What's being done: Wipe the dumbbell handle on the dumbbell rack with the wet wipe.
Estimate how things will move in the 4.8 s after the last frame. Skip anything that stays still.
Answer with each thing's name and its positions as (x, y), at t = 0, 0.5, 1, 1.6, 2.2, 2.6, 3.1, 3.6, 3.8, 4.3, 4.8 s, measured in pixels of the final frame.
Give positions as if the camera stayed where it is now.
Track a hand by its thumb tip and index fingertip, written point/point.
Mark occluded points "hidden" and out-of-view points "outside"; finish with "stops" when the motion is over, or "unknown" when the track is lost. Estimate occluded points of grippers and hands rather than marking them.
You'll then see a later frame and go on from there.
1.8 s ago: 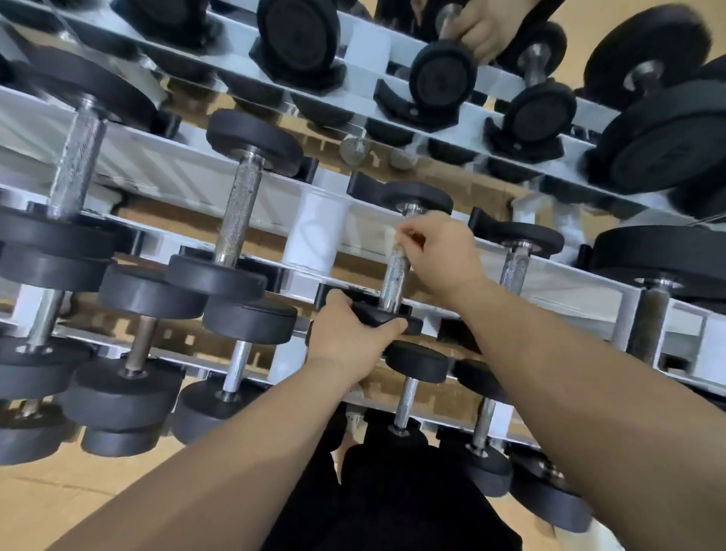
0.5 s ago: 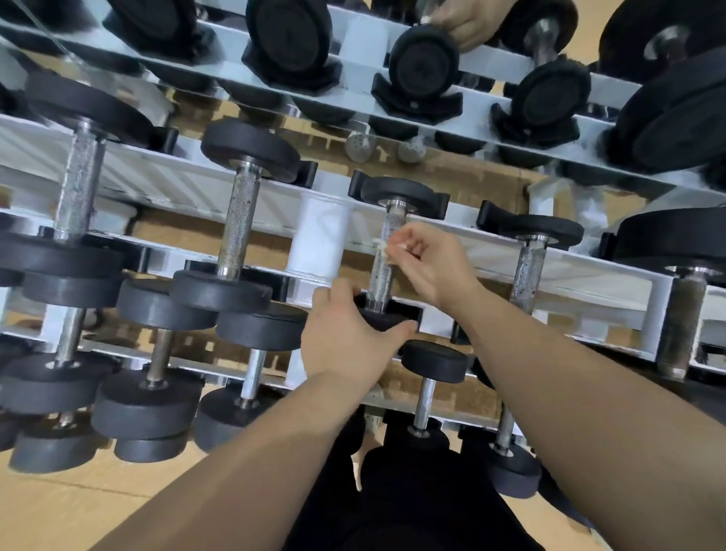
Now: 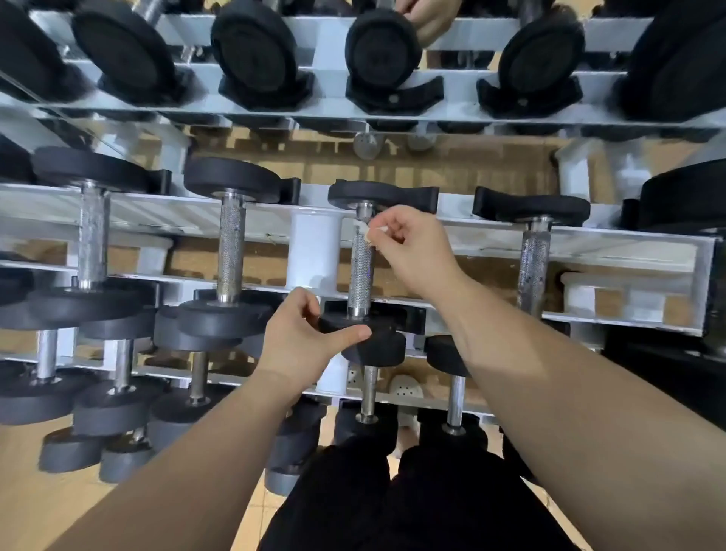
small white wet wipe: (364, 229) (367, 237) (363, 240) (360, 296) (286, 289) (225, 281) (213, 247) (207, 264) (211, 253) (213, 218) (211, 232)
left hand: (368, 329)/(317, 320) (343, 331)/(300, 320) (352, 330)/(310, 321) (364, 328)/(318, 323) (239, 322)/(222, 347) (168, 274)/(176, 285) (181, 269)/(193, 280) stops
right hand: (372, 233)/(369, 230) (376, 241)/(369, 240) (373, 241)/(367, 240) (372, 290)/(366, 293) (284, 294)/(285, 288) (233, 284)/(227, 284) (216, 245)/(219, 253) (219, 268)/(217, 274) (211, 247)/(216, 254) (215, 218)/(214, 225) (218, 234)/(214, 234)

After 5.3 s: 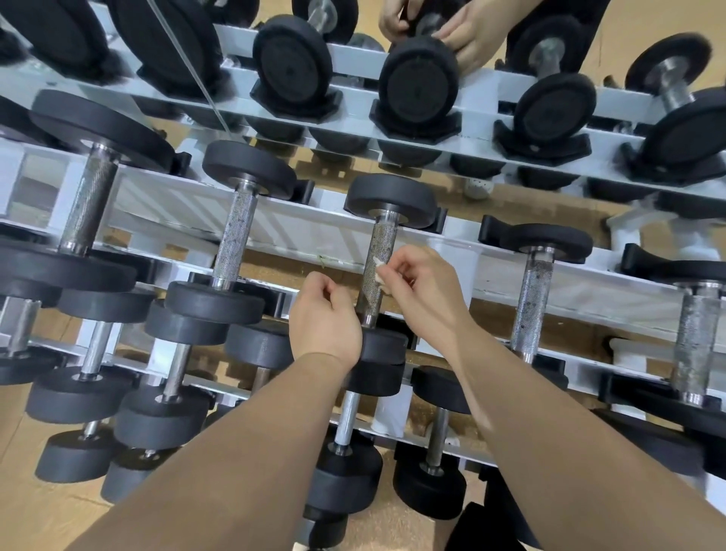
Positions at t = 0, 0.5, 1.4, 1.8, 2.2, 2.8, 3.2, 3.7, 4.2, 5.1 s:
small white wet wipe: (379, 268) (386, 278) (381, 293) (403, 284) (420, 286) (410, 285) (406, 290) (410, 279) (396, 252) (378, 257)
left hand: (329, 285)/(337, 299) (372, 279)/(375, 271) (363, 312)/(369, 302) (382, 321)/(385, 312) (396, 300)/(408, 287) (396, 309)/(404, 278) (405, 287)/(418, 310) (415, 286)/(411, 281) (360, 293)/(351, 294) (351, 304)/(341, 306)
right hand: (379, 270)/(388, 274) (397, 282)/(388, 281) (420, 267)/(408, 264) (423, 265)/(415, 270) (447, 246)/(442, 257) (437, 283)/(438, 262) (403, 312)/(404, 252) (411, 282)/(410, 277) (388, 253)/(384, 241) (377, 240)/(381, 248)

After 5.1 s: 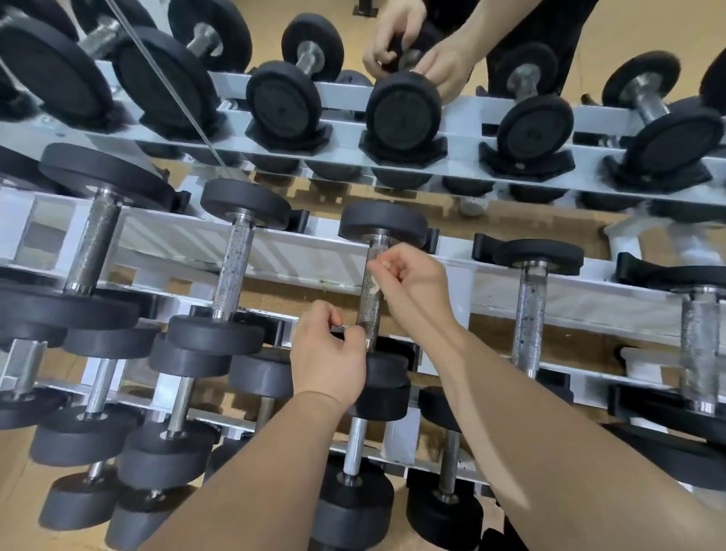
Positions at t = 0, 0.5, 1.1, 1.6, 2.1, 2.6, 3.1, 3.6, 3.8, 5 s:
small white wet wipe: (373, 281) (363, 313) (364, 289) (361, 269) (361, 257) (350, 313) (345, 319) (367, 291) (362, 297) (365, 280)
left hand: (349, 329)/(339, 331) (348, 328)/(337, 332) (346, 328)/(337, 331) (346, 329)/(335, 332) (345, 329)/(335, 331) (343, 327)/(333, 331) (333, 328)/(322, 329) (352, 322)/(347, 330) (370, 344)/(325, 313) (428, 356)/(333, 309)
right hand: (371, 264)/(376, 272) (363, 303)/(365, 306) (366, 288)/(360, 275) (364, 274)/(359, 273) (365, 258)/(363, 258) (354, 309)/(351, 314) (350, 313)/(343, 316) (365, 277)/(365, 278) (362, 294)/(362, 294) (371, 278)/(362, 275)

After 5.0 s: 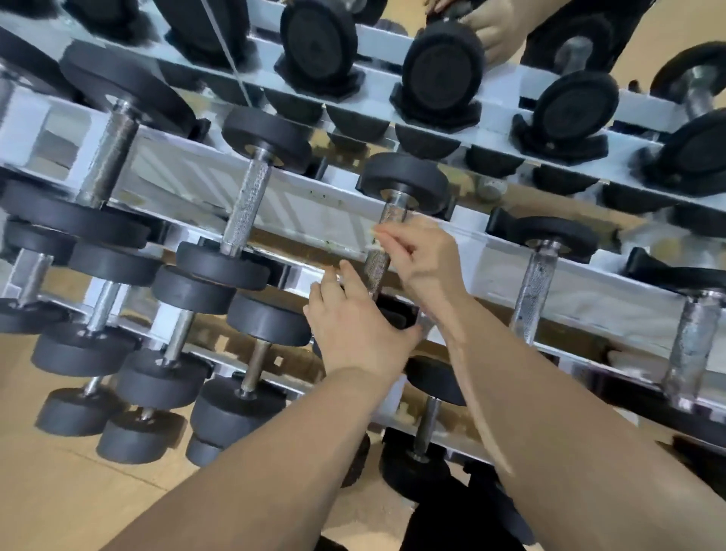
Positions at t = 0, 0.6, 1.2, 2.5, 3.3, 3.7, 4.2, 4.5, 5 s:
small white wet wipe: (377, 234) (350, 252) (353, 261) (354, 279) (247, 283) (227, 232) (237, 174) (212, 211) (222, 210)
black dumbbell with thick heads and tarnished handle: (382, 247) (368, 239) (371, 238) (380, 241) (387, 246) stops
left hand: (427, 317)/(340, 259) (385, 314)/(335, 252) (379, 311)/(340, 254) (393, 317)/(330, 255) (170, 317)/(155, 275) (167, 219)/(181, 223) (195, 222)/(204, 218) (187, 221)/(199, 217) (193, 223)/(200, 218)
right hand: (383, 234)/(374, 229) (361, 256)/(353, 240) (365, 264)/(353, 248) (371, 270)/(351, 271) (248, 283)/(250, 272) (221, 231)/(231, 236) (242, 172)/(237, 168) (221, 214)/(219, 216) (233, 209)/(228, 207)

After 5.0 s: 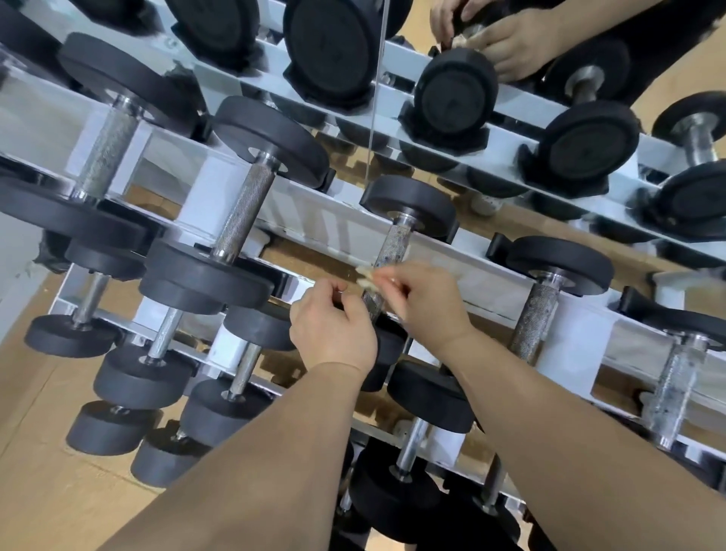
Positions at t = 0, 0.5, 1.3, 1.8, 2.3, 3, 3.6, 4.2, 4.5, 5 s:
small white wet wipe: (366, 278) (374, 255) (361, 304) (352, 296) (371, 278) (389, 241) (381, 259) (371, 302) (388, 259) (375, 258)
left hand: (339, 293)/(347, 288) (338, 292)/(345, 286) (327, 289)/(338, 288) (328, 284)/(335, 294) (324, 286)/(333, 288) (318, 290)/(331, 288) stops
right hand: (378, 279)/(372, 276) (384, 256)/(379, 261) (368, 304)/(358, 302) (361, 302)/(355, 290) (376, 278)/(377, 283) (396, 242)/(394, 239) (387, 257)/(386, 259) (374, 295)/(373, 294) (390, 251)/(392, 252) (379, 260)/(381, 260)

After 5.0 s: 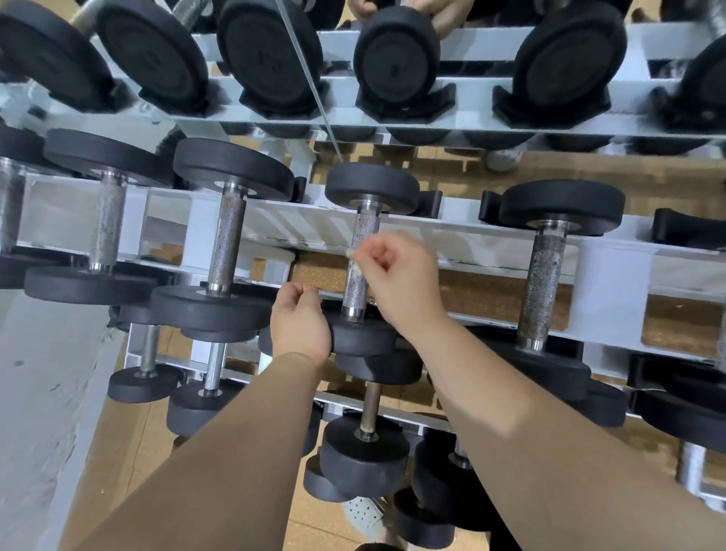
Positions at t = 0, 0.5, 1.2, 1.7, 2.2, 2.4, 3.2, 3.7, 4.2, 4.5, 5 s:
small white wet wipe: (353, 255) (355, 267) (370, 270) (381, 258) (392, 234) (383, 299) (367, 255) (366, 247) (356, 264) (361, 245) (345, 302)
black dumbbell with bright chrome handle: (361, 260) (365, 260) (378, 266) (384, 269) (391, 274) (392, 270) (372, 266) (362, 260) stops
left hand: (310, 298)/(318, 296) (318, 295)/(324, 302) (386, 327)/(331, 292) (424, 333)/(330, 290) (444, 336)/(333, 293) (442, 338)/(334, 294) (368, 323)/(319, 293) (327, 282)/(312, 281) (321, 284)/(301, 274) (321, 287)/(304, 274) (321, 281)/(309, 279)
right hand: (358, 255)/(358, 254) (361, 266)/(359, 261) (373, 262)/(368, 263) (387, 264)/(382, 257) (407, 235)/(403, 242) (391, 300)/(386, 301) (371, 258)/(363, 252) (368, 244)/(364, 247) (361, 263)/(360, 268) (368, 246)/(366, 249) (354, 298)/(351, 304)

